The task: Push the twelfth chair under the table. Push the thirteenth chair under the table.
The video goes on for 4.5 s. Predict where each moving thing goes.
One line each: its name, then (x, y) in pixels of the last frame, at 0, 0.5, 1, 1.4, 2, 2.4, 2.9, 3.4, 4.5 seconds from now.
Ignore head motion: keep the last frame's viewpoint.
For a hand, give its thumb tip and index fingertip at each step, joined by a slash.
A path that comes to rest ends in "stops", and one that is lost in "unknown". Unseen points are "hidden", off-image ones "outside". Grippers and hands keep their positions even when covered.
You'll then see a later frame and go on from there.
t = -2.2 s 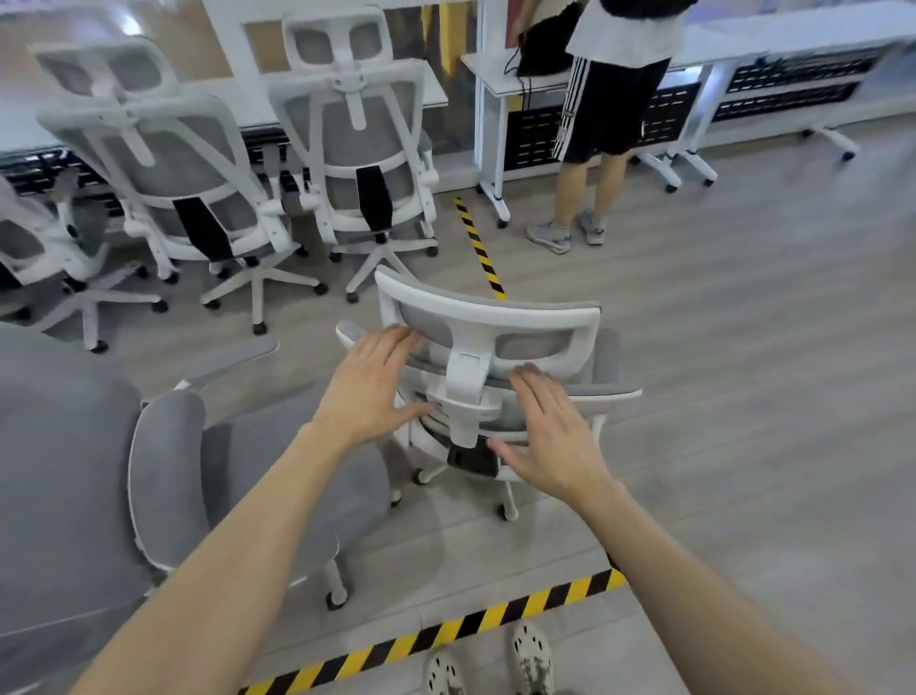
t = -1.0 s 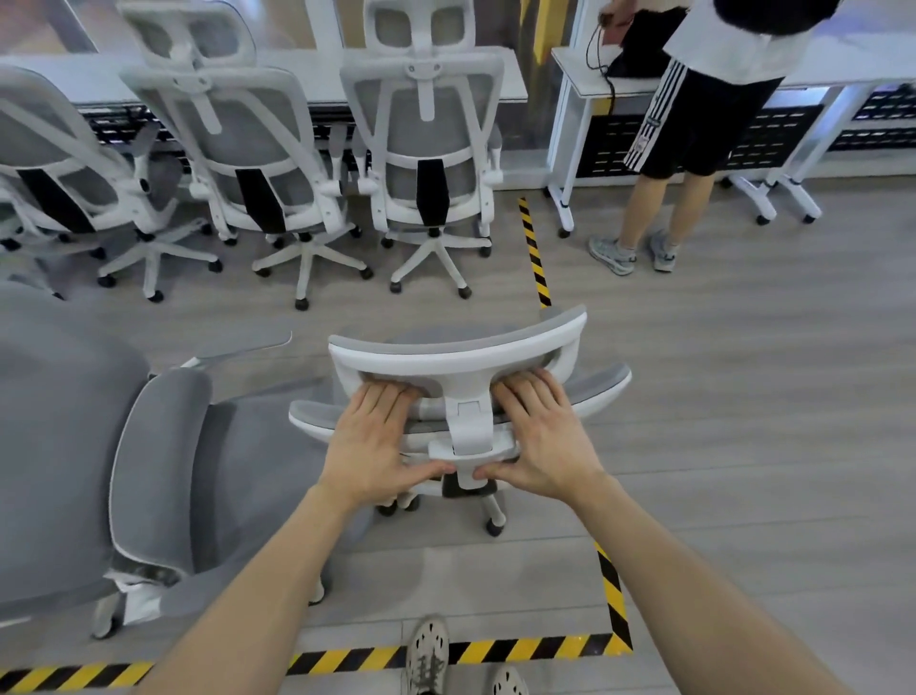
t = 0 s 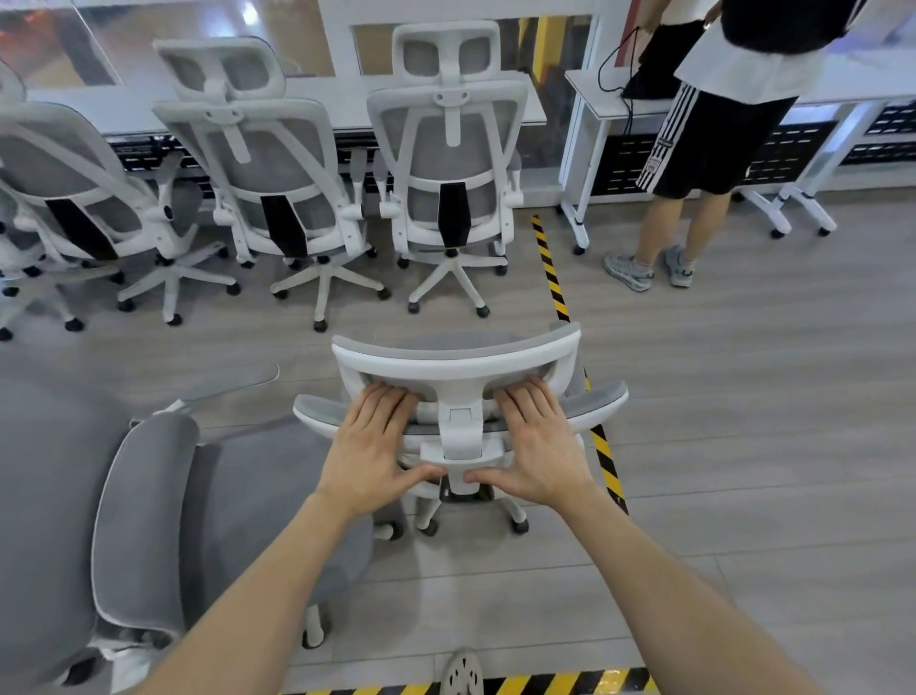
white office chair with grey mesh: (459, 416) (470, 409) (472, 408) (475, 408) (480, 404) (476, 416) (470, 420) stops
white office chair with grey mesh: (150, 523) (150, 523) (150, 523) (150, 523) (150, 523) (150, 523) (150, 523) (150, 523) outside
left hand: (444, 460)/(410, 396) (456, 448)/(420, 384) (462, 440)/(426, 377) (471, 439)/(433, 377) (469, 437)/(439, 373) (344, 494)/(340, 457) (56, 624)/(79, 568) outside outside
right hand: (462, 468)/(500, 390) (472, 456)/(511, 379) (480, 449)/(512, 367) (487, 447)/(519, 366) (490, 444)/(524, 363) (483, 474)/(517, 427) (239, 679)/(283, 643) outside outside

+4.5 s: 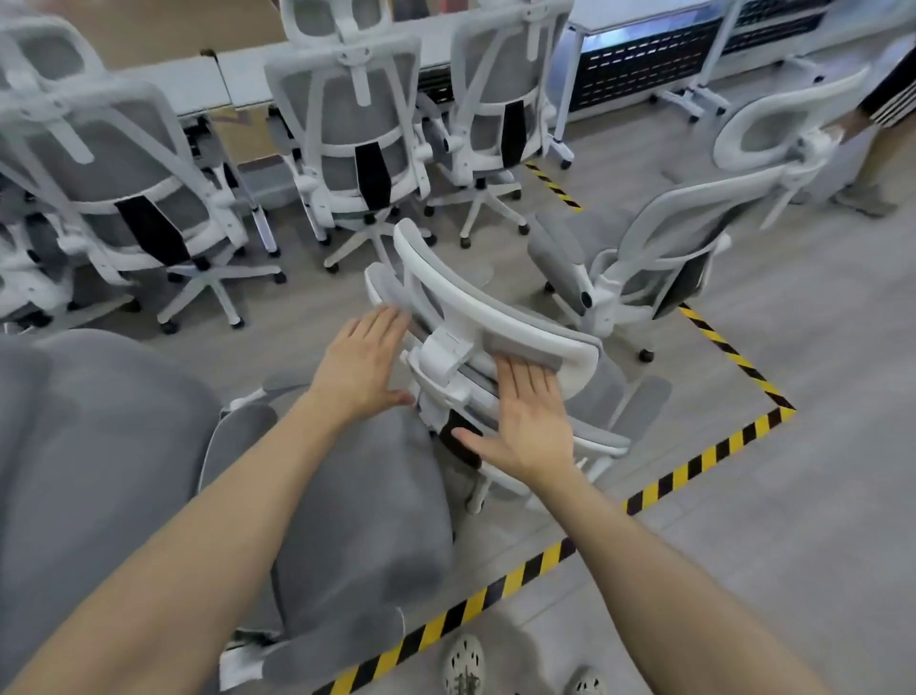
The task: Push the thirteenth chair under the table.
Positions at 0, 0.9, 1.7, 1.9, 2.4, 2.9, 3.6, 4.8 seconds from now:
white office chair with grey mesh: (487, 394) (502, 409) (480, 410) (471, 402) (467, 362) (477, 323) (477, 301) (485, 308)
left hand: (420, 401)/(403, 310) (490, 439)/(462, 345) (498, 455)/(441, 361) (490, 441)/(430, 359) (497, 375)/(431, 320) (529, 300)/(468, 273) (520, 276)/(466, 250) (532, 287)/(480, 257)
right hand: (460, 426)/(507, 357) (537, 444)/(561, 373) (530, 442)/(540, 373) (522, 423)/(529, 354) (522, 360)/(523, 298) (543, 294)/(537, 241) (538, 265)/(534, 218) (552, 274)/(547, 227)

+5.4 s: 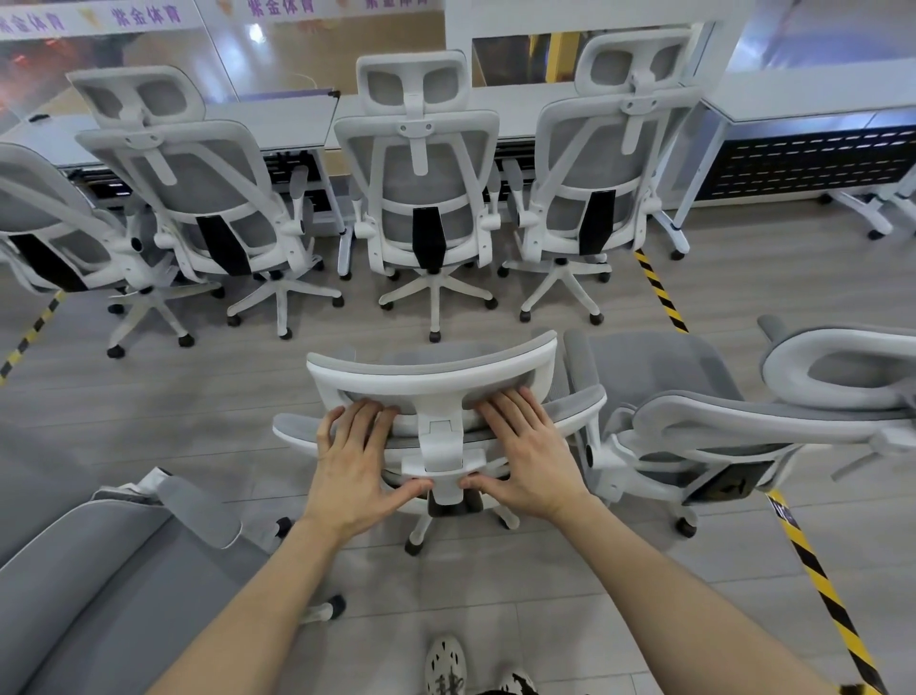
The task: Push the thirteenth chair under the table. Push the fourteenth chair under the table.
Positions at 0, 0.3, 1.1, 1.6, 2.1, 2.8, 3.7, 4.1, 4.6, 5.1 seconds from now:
white office chair with grey mesh: (723, 427) (723, 427) (761, 421) (790, 419) (837, 425) (247, 413) stops
white office chair with grey mesh: (86, 580) (86, 580) (86, 580) (86, 580) (86, 580) (86, 580) (76, 573) (81, 576) (85, 552) (61, 507)
left hand: (430, 474)/(390, 414) (456, 447)/(444, 434) (752, 426)/(739, 400) (765, 424)/(748, 401) (792, 431)/(772, 399) (435, 545)/(433, 518) outside outside outside outside
right hand: (460, 474)/(483, 402) (533, 447)/(539, 422) (899, 423)/outside (900, 421)/outside outside (544, 578)/(561, 543) outside outside outside outside

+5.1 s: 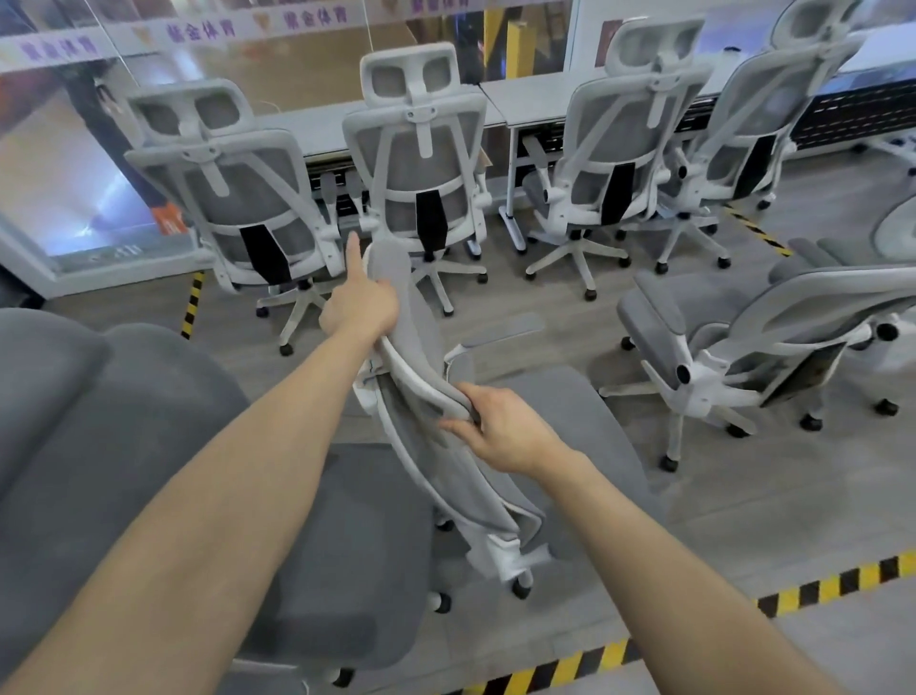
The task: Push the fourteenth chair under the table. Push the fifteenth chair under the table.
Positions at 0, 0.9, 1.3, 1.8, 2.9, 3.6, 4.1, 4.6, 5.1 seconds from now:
white office chair with grey mesh: (458, 437) (481, 389) (502, 370) (514, 369) (524, 377) stops
white office chair with grey mesh: (157, 502) (157, 502) (157, 502) (157, 502) (176, 556) (157, 546) (100, 539) (132, 485) (136, 489)
left hand: (372, 285)/(349, 237) (459, 285)/(426, 271) (547, 264)/(521, 263) (559, 270)/(531, 266) outside outside outside outside (297, 429)/(292, 413)
right hand: (447, 419)/(459, 416) (503, 404)/(518, 342) (570, 349)/(589, 317) (586, 357)/(594, 330) (117, 526)/(136, 497) outside outside (83, 523)/(113, 498) (380, 474)/(392, 453)

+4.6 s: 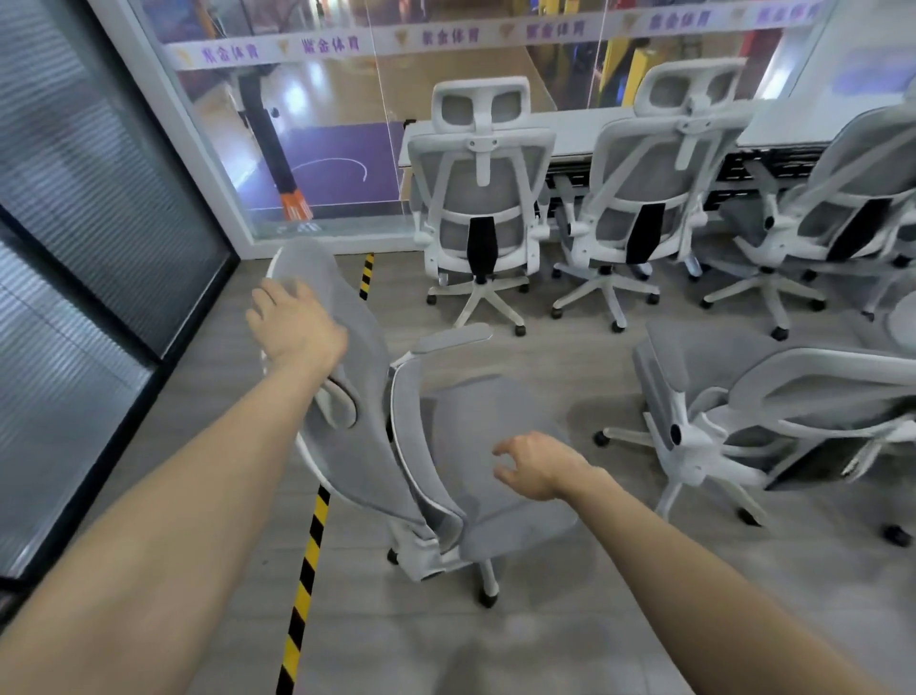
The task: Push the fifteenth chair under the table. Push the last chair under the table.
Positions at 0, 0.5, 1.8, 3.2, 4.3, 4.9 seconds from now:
white office chair with grey mesh: (794, 408) (794, 408) (784, 408) (786, 413) (790, 397) (809, 397)
left hand: (334, 333)/(291, 301) (720, 414)/(697, 398) outside outside/(903, 347) outside outside
right hand: (497, 463)/(498, 446) (816, 477)/(801, 459) outside outside outside outside

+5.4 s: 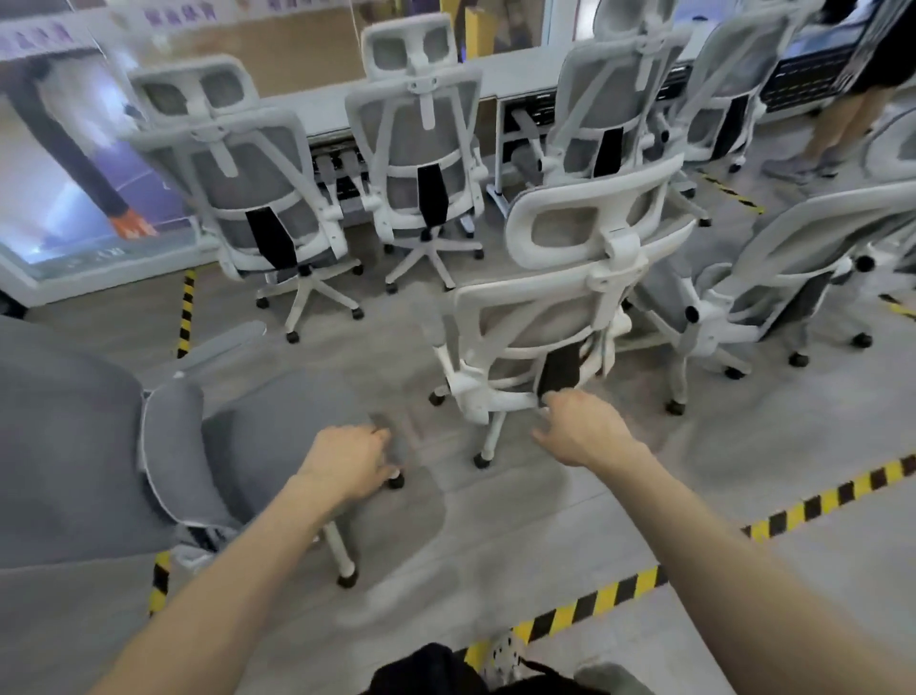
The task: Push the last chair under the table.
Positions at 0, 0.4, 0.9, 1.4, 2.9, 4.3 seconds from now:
white office chair with grey mesh: (179, 459) (179, 459) (179, 459) (190, 438) (302, 428) (279, 416)
left hand: (396, 455)/(385, 431) (224, 538)/(219, 505) outside outside (161, 461)/(137, 406) (166, 436)/(128, 386)
right hand: (538, 422)/(553, 421) (389, 547)/(414, 533) (12, 652)/(52, 642) outside (177, 466)/(226, 384) (183, 433)/(223, 364)

